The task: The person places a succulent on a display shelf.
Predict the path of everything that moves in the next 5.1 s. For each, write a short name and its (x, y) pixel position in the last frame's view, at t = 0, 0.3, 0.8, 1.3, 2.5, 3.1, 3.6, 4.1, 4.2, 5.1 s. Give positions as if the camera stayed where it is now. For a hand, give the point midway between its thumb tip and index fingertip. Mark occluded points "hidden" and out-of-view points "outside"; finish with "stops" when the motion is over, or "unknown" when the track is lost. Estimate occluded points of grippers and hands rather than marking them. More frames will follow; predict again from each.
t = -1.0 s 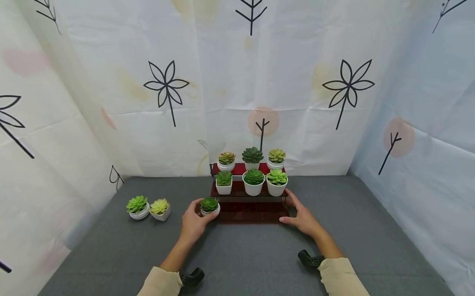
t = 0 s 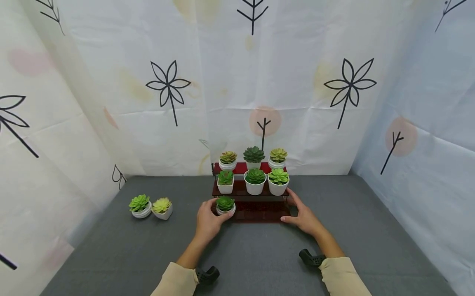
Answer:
dark green succulent in round white pot: (226, 206) (230, 207) (236, 206) (243, 206) (252, 206) (260, 206) (263, 206) (269, 207) (270, 207) (278, 206)
left hand: (224, 207) (229, 207) (235, 207) (243, 207) (252, 207) (259, 207) (263, 207) (269, 207) (271, 207) (277, 206)

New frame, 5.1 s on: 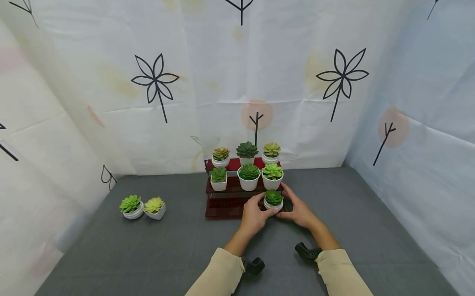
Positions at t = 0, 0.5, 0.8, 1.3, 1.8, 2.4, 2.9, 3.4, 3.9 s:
left hand: (271, 202) (267, 203) (261, 206) (250, 209) (230, 210) (203, 211) (187, 216) (172, 221) (156, 221)

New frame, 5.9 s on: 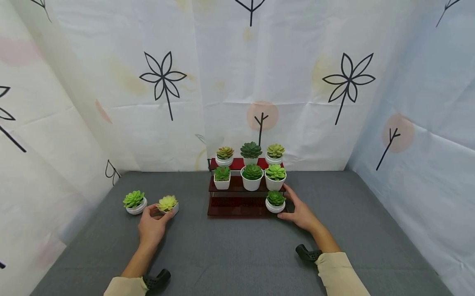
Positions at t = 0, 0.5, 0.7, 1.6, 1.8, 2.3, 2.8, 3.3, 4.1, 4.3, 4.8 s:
pale yellow succulent in square white pot: (168, 206) (179, 206) (183, 206) (197, 203) (199, 203) (204, 202) (209, 202) (214, 203) (229, 202) (234, 202) (240, 201)
left hand: (162, 210) (173, 210) (178, 209) (192, 206) (194, 205) (199, 204) (204, 204) (209, 204) (224, 203) (228, 203) (235, 202)

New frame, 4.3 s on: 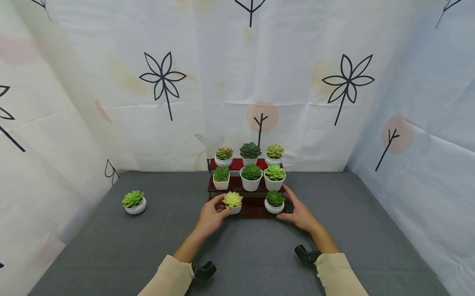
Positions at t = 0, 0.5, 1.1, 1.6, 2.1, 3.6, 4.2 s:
pale yellow succulent in square white pot: (233, 202) (239, 202) (246, 202) (248, 202) stops
left hand: (227, 204) (234, 203) (241, 202) (242, 202) (245, 202) (230, 203) (212, 201)

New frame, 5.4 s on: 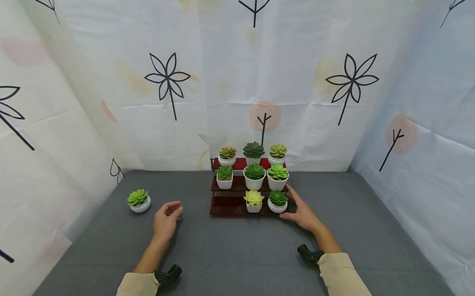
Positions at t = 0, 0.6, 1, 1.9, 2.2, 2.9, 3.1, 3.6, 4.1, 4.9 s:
bright green succulent in round white pot: (139, 201) (139, 201) (139, 201) (139, 201) (138, 200) (139, 200) (139, 200) (140, 201) (148, 203) (165, 203)
left hand: (178, 206) (154, 211) (137, 209) (128, 201) (131, 201) (134, 202) (134, 203) (135, 203) (144, 205) (161, 205)

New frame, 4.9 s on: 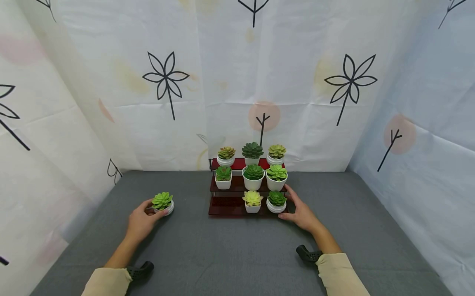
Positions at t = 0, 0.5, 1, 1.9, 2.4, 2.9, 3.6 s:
bright green succulent in round white pot: (163, 204) (173, 205) (182, 205) (193, 202) (200, 202) (207, 202) hidden
left hand: (159, 205) (170, 207) (178, 206) (190, 204) (198, 204) (204, 203) unknown

